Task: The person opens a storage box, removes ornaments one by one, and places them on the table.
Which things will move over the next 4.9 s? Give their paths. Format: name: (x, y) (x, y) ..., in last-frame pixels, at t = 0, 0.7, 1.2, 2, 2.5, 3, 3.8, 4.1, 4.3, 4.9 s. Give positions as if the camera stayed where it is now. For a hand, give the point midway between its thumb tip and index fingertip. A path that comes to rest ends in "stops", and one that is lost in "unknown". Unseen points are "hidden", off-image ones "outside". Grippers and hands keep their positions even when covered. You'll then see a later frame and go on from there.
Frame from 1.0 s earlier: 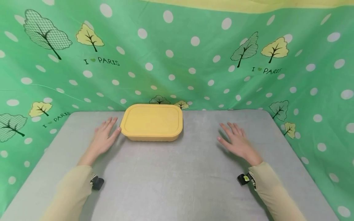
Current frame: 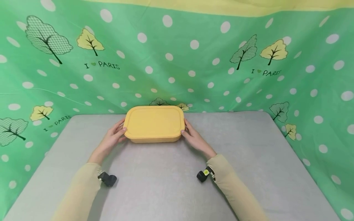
yellow plastic lid: (154, 122) (159, 120) (159, 117) (163, 114) (173, 114) (193, 115) (215, 120) (222, 121) (226, 122) (227, 125)
yellow storage box: (155, 139) (159, 137) (158, 123) stops
left hand: (121, 123) (126, 121) (125, 119) (128, 120) (139, 119) (160, 117) (187, 121) (194, 123) (199, 124) (200, 128)
right hand: (181, 123) (184, 123) (185, 122) (192, 120) (203, 120) (222, 118) (243, 124) (248, 124) (252, 124) (252, 127)

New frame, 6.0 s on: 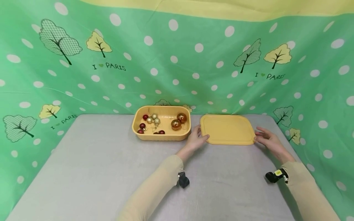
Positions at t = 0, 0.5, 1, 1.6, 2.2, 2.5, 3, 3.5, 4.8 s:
left hand: (203, 130) (205, 134) (193, 142) (170, 140) (138, 136) (127, 128) (136, 120) stops
right hand: (255, 132) (248, 132) (228, 136) (209, 136) (205, 133) (202, 134) (195, 137) (188, 129) (170, 118)

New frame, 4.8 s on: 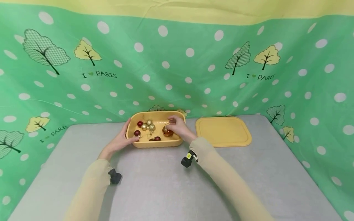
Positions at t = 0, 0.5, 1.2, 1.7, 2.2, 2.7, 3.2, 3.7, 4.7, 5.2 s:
large copper-gold ball ornament: (168, 131) (165, 131) (163, 132) (159, 126) (162, 128) (176, 133) (189, 138) (196, 149) (202, 157) (201, 156)
right hand: (164, 123) (161, 128) (158, 130) (155, 125) (160, 128) (174, 132) (187, 138) (195, 149) (200, 157) (202, 151)

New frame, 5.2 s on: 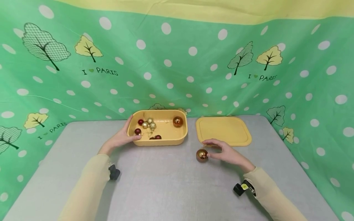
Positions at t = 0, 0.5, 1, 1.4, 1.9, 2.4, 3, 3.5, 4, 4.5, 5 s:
small red ball ornament: (158, 138) (158, 138) (158, 138) (158, 138) (158, 138) (158, 138) (156, 136) (155, 136) (157, 130) (169, 133) (183, 136)
right hand: (203, 150) (193, 140) (180, 134) (169, 133) (160, 133) (155, 135) (151, 138) (151, 137) (154, 129) (167, 132) (181, 135)

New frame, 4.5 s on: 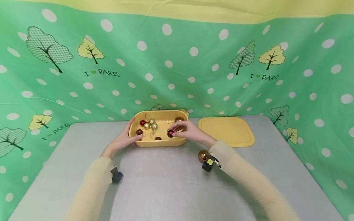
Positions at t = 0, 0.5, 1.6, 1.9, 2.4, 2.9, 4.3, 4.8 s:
small red ball ornament: (171, 133) (184, 136) (215, 148) (215, 152) stops
right hand: (168, 133) (183, 136) (214, 148) (215, 152) (213, 154) (215, 149) (180, 136) (166, 135)

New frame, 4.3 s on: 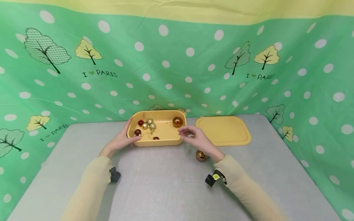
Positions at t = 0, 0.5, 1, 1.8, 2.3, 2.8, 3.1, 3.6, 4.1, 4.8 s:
small red ball ornament: (156, 138) (156, 138) (156, 138) (153, 139) (153, 139) (153, 139) (153, 138) (155, 134) (166, 131) (176, 125)
small gold ball ornament: (152, 126) (152, 126) (152, 126) (152, 126) (152, 126) (152, 126) (152, 126) (153, 127) (159, 135) (176, 136)
right hand: (178, 135) (164, 134) (154, 135) (150, 140) (150, 141) (150, 140) (149, 139) (152, 134) (163, 131) (175, 123)

